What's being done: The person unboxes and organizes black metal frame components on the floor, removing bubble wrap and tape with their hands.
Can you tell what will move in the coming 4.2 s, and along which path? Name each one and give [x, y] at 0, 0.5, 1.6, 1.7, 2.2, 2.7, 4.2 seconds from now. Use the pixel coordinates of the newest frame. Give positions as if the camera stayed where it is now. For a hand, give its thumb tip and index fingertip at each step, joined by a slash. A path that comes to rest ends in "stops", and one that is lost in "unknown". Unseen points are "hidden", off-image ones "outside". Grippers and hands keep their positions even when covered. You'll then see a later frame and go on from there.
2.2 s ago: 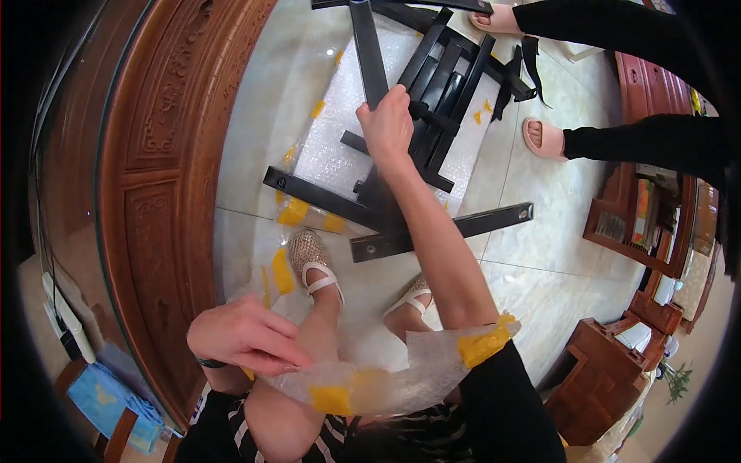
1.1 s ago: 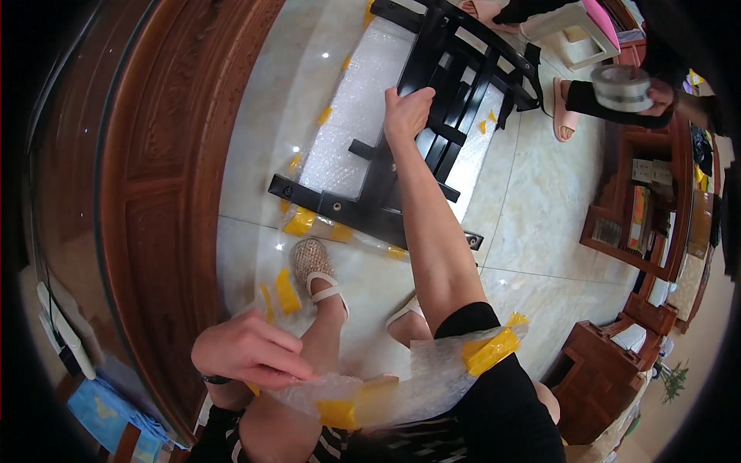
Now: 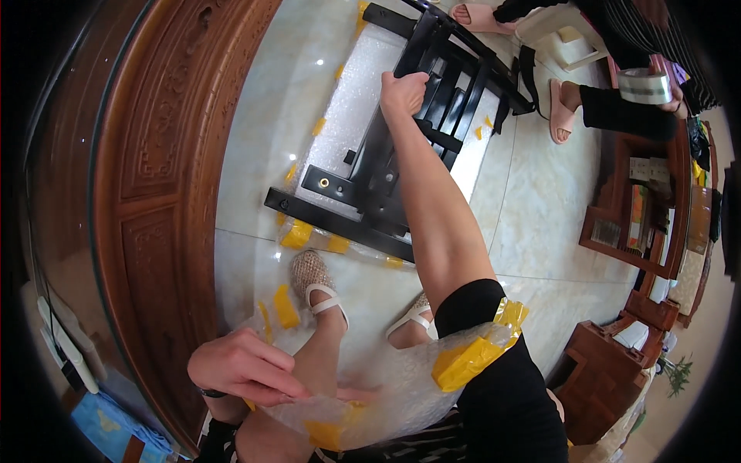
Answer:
black H-shaped metal leg frame: [398, 102] [394, 100] [382, 119] [380, 121] [380, 128] [379, 125] [395, 131]
bubble wrap strip with yellow tape: [345, 417] [349, 412] [353, 423] [355, 424] [356, 418] [363, 404] [437, 295]
left hand: [290, 400]/[307, 396] [297, 392]/[311, 389] [301, 399]/[318, 397] [300, 399]/[316, 397] [304, 395]/[320, 393] [310, 380]/[320, 376] [411, 284]/[412, 280]
right hand: [388, 75]/[415, 81] [389, 78]/[417, 81] [376, 98]/[402, 103] [375, 99]/[400, 106] [375, 108]/[401, 112] [372, 108]/[400, 109] [503, 285]/[480, 268]

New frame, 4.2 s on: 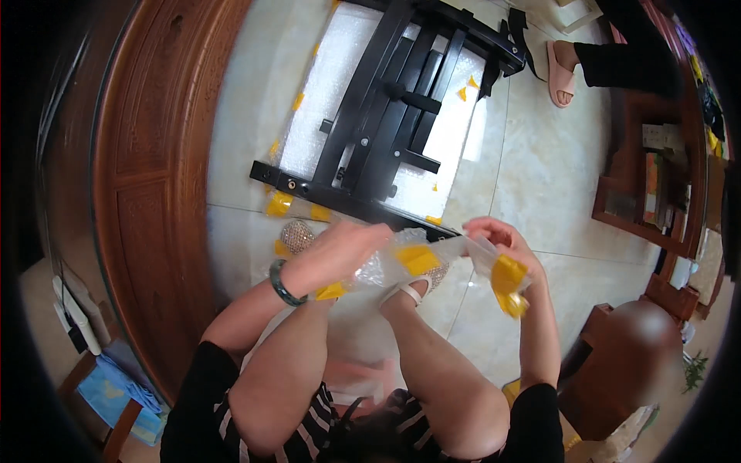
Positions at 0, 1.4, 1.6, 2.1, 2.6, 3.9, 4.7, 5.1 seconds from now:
black H-shaped metal leg frame: [357, 93] [392, 72] [402, 73] [535, 162] [553, 249] [531, 271] [529, 263] [529, 263]
bubble wrap strip with yellow tape: [411, 258] [259, 296] [233, 303] [226, 296] [289, 209] [492, 244] [506, 192] [478, 167]
left hand: [382, 244]/[385, 241] [285, 328]/[299, 316] [269, 324]/[286, 312] [257, 295]/[262, 296] [296, 239]/[299, 229] [455, 272]/[487, 240] [409, 130]/[423, 122] [361, 54]/[366, 54]
right hand: [485, 249]/[463, 233] [348, 136]/[383, 127] [354, 147]/[395, 136] [452, 205]/[475, 199] [505, 269]/[515, 271] [485, 293]/[497, 295] [531, 160]/[526, 159] [495, 102]/[494, 109]

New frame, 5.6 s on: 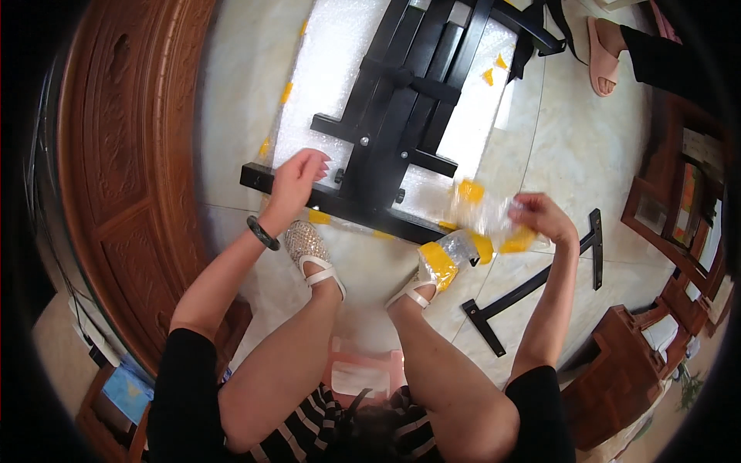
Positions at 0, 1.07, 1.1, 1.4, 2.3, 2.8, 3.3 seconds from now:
bubble wrap strip with yellow tape: [486, 226] [438, 206] [435, 205] [445, 206] [451, 227] [510, 199] [490, 159]
left hand: [316, 152]/[325, 157] [416, 159]/[424, 139] [412, 155]/[418, 139] [415, 167]/[442, 148] [374, 173]/[384, 169] [396, 127]/[410, 101] outside
right hand: [509, 208]/[511, 210] [443, 185]/[470, 158] [438, 188]/[470, 163] [449, 196]/[468, 182] [481, 220]/[481, 212] [513, 150]/[508, 153] [499, 43]/[500, 54]

